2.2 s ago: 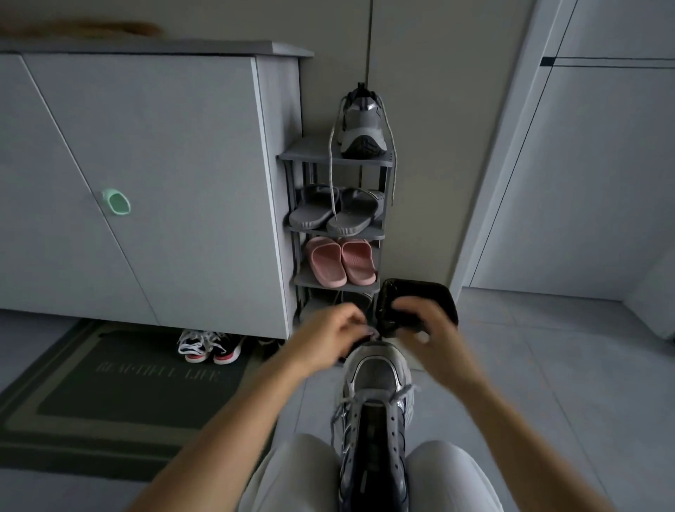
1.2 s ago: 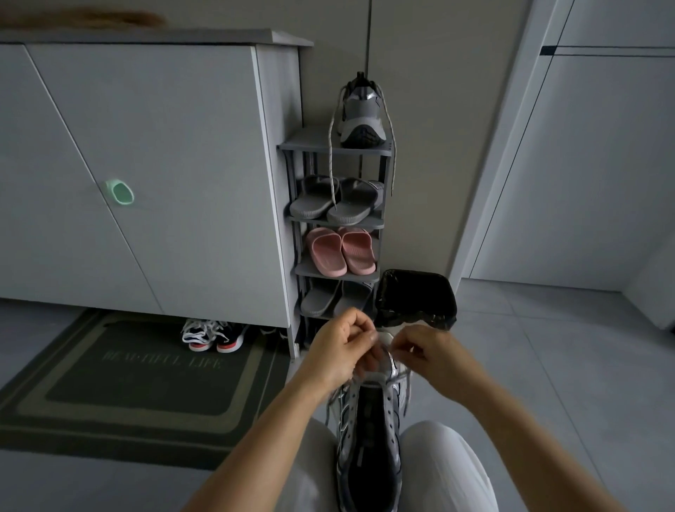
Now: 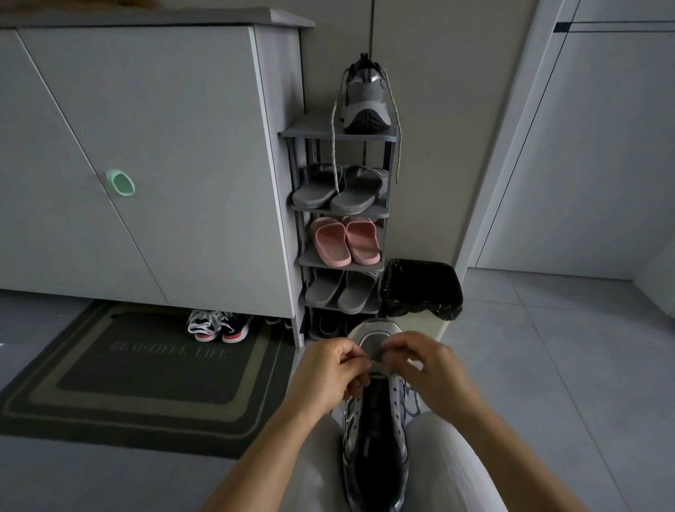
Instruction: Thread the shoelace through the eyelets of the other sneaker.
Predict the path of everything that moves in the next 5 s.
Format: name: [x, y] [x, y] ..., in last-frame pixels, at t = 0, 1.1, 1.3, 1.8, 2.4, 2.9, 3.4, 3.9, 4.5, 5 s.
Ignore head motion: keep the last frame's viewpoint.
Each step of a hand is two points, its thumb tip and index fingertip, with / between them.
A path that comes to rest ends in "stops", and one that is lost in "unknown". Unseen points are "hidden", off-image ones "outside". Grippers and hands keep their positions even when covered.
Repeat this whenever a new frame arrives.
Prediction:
gray and white sneaker: [376, 414] [374, 431] [372, 432] [375, 423] [373, 423] [369, 423] [363, 424] [369, 424] [372, 420] [369, 429]
light gray shoelace: [377, 366] [355, 381] [354, 381] [339, 384] [364, 380] [351, 383] [351, 384] [348, 384] [360, 376] [352, 356]
left hand: [368, 359]/[373, 365] [357, 402]/[359, 379] [354, 391]/[359, 386] [108, 376]/[111, 371] [339, 393]/[343, 395] [315, 411]/[319, 384] [321, 399]/[320, 409] [303, 413]/[300, 413] [359, 345]/[361, 347] [308, 372]/[318, 379]
right hand: [381, 357]/[378, 354] [366, 390]/[366, 398] [363, 388]/[363, 397] [402, 403]/[403, 383] [396, 372]/[389, 369] [382, 374]/[376, 366] [370, 389]/[371, 370] [384, 400]/[387, 370] [383, 373]/[386, 367] [401, 311]/[395, 318]

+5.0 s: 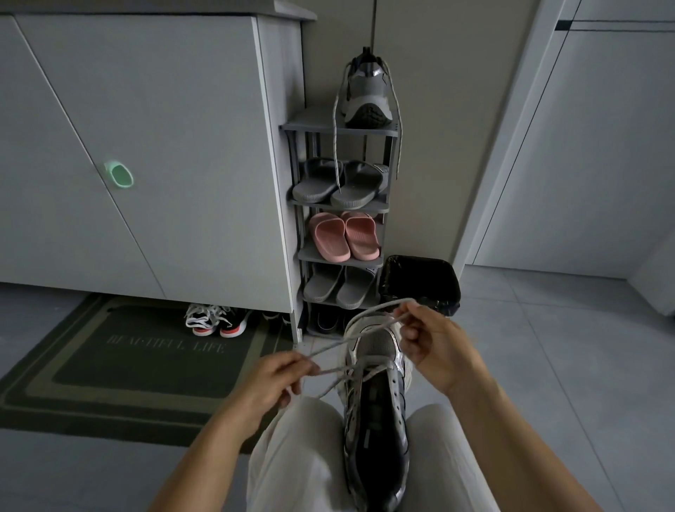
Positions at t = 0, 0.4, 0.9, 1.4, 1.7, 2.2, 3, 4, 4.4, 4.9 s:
gray and white sneaker: [376, 410] [376, 410] [376, 410] [376, 410] [384, 413] [390, 415] [381, 409] stops
light gray shoelace: [353, 348] [335, 342] [351, 356] [372, 361] [316, 367] [314, 370] [402, 377] [380, 367] [377, 366] [384, 370]
left hand: [309, 364]/[319, 371] [347, 309]/[364, 341] [340, 352]/[344, 350] [361, 357]/[364, 358] [383, 379]/[382, 372] [387, 374]/[391, 372] [388, 399]/[348, 345] [361, 381]/[359, 382] [363, 372]/[356, 386] [362, 366]/[350, 387]
right hand: [403, 304]/[397, 310] [325, 366]/[323, 378] [382, 326]/[368, 324] [381, 352]/[387, 357] [395, 389]/[399, 385] [395, 391]/[391, 385] [550, 331]/[532, 343] [427, 345]/[419, 366] [401, 365]/[401, 383] [443, 342]/[434, 357]

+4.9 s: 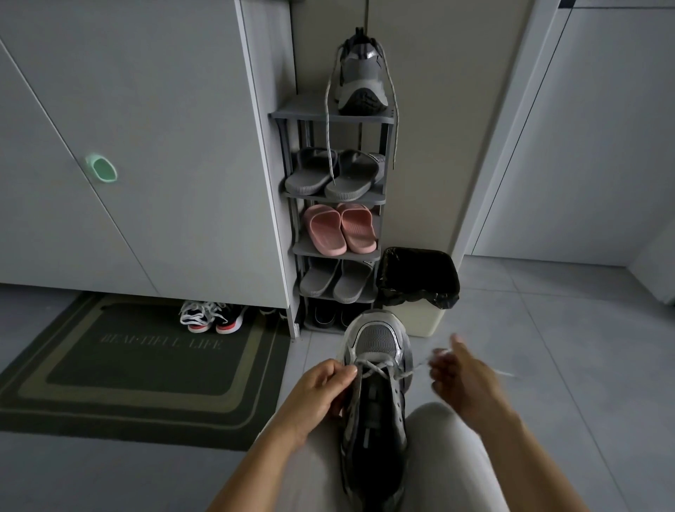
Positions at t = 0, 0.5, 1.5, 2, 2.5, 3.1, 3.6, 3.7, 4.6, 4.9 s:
gray and white sneaker: [376, 408] [373, 412] [373, 412] [373, 412] [373, 412] [373, 412] [367, 421] [367, 420] [372, 413] [372, 416]
light gray shoelace: [382, 369] [375, 370] [398, 368] [376, 356] [371, 367] [365, 372] [353, 378] [353, 377] [349, 383] [365, 386]
left hand: [358, 367]/[346, 389] [345, 360]/[337, 377] [349, 314]/[353, 308] [376, 347]/[370, 343] [374, 361]/[363, 358] [368, 383]/[355, 372] [344, 396]/[354, 384] [344, 396]/[354, 386] [160, 399]/[162, 402] [283, 381]/[286, 368]
right hand: [443, 339]/[434, 355] [425, 361]/[417, 365] [476, 281]/[460, 302] [366, 360]/[364, 332] [366, 376]/[361, 364] [373, 380]/[370, 377] [357, 394]/[361, 396] [356, 390]/[360, 393] [415, 357]/[421, 348] [409, 356]/[408, 391]

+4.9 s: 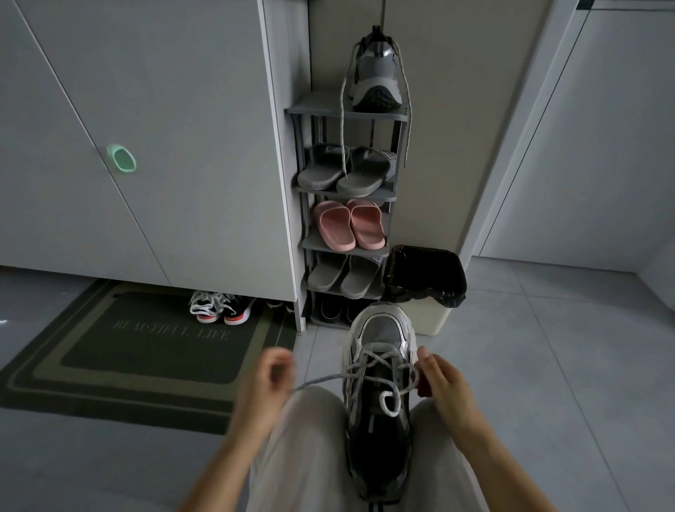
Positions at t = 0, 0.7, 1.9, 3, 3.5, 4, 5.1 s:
gray and white sneaker: [379, 403] [376, 403] [380, 403] [376, 427] [376, 427] [388, 408] [395, 405]
light gray shoelace: [372, 375] [364, 368] [376, 363] [346, 373] [341, 367] [392, 369] [401, 363]
left hand: [293, 367]/[296, 355] [272, 397]/[272, 394] [365, 342]/[364, 347] [361, 313]/[354, 337] [364, 338]/[373, 334] [399, 373]/[392, 369] [398, 397]/[398, 369]
right hand: [417, 348]/[415, 381] [398, 353]/[397, 361] [389, 387]/[396, 366] [352, 338]/[353, 351] [339, 374]/[336, 374] [398, 389]/[401, 381] [416, 374]/[413, 378]

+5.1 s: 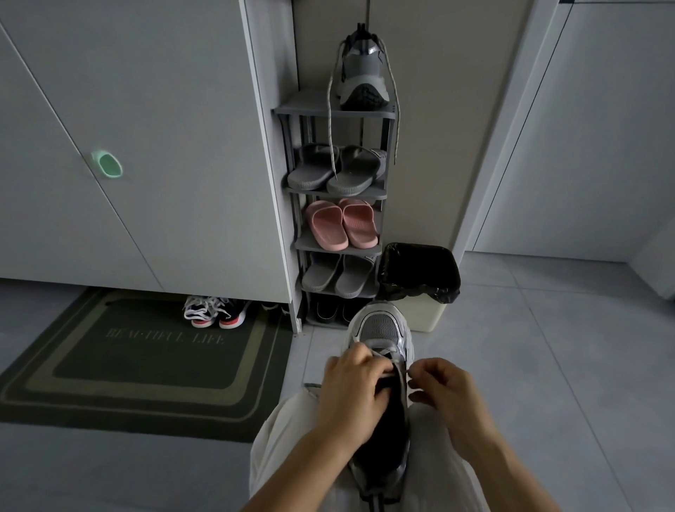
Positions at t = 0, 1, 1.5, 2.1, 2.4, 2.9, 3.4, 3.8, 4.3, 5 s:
gray and white sneaker: [388, 404] [378, 400] [379, 398] [373, 397] [377, 399] [370, 407] [377, 411] [377, 411] [377, 411] [369, 417]
light gray shoelace: [394, 361] [377, 364] [380, 363] [376, 364] [389, 367] [408, 383] [397, 354] [381, 362] [367, 367] [361, 370]
left hand: [393, 395]/[392, 368] [337, 341]/[343, 348] [356, 339]/[369, 358] [341, 337]/[322, 368] [370, 382]/[346, 391] [350, 388]/[337, 412] [382, 371]/[380, 332] [370, 349]/[377, 344] [361, 354]/[360, 358] [347, 406]/[355, 388]
right hand: [411, 372]/[407, 375] [417, 352]/[418, 365] [417, 349]/[413, 366] [452, 359]/[445, 364] [473, 334]/[473, 332] [434, 302]/[416, 293] [428, 321]/[413, 326] [411, 346]/[407, 310] [371, 373]/[370, 368] [363, 395]/[365, 392]

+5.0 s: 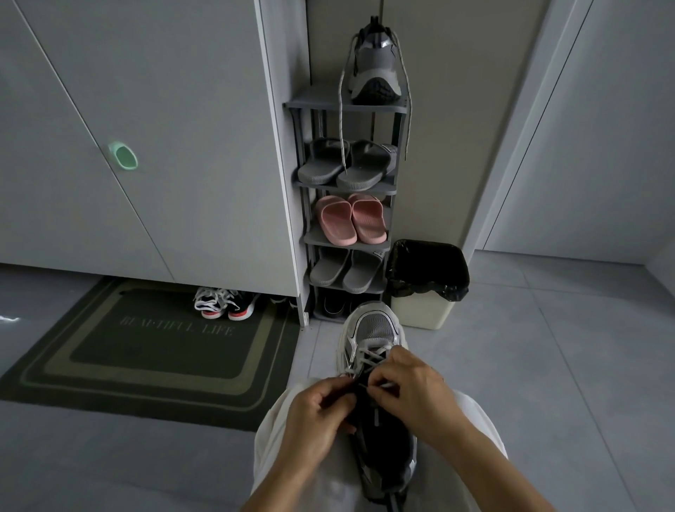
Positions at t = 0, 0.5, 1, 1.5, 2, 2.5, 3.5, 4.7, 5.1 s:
gray and white sneaker: [372, 409] [373, 406] [378, 402] [379, 403] [378, 401] [384, 400] [381, 399] [396, 403] [398, 402]
light gray shoelace: [366, 362] [367, 375] [362, 370] [369, 367] [372, 364] [371, 364] [363, 365] [375, 353] [377, 351]
left hand: [351, 397]/[360, 379] [343, 373]/[346, 377] [194, 364]/[193, 359] [308, 365]/[304, 376] [357, 367]/[346, 393] [359, 339]/[358, 342] [339, 342]/[341, 331] [392, 370]/[387, 374] [395, 378]/[389, 384]
right hand: [367, 387]/[369, 384] [365, 381]/[361, 369] [419, 343]/[422, 346] [394, 351]/[394, 360] [400, 359]/[393, 359] [406, 383]/[403, 379] [381, 326]/[372, 341] [410, 383]/[401, 382] [405, 384]/[398, 381]

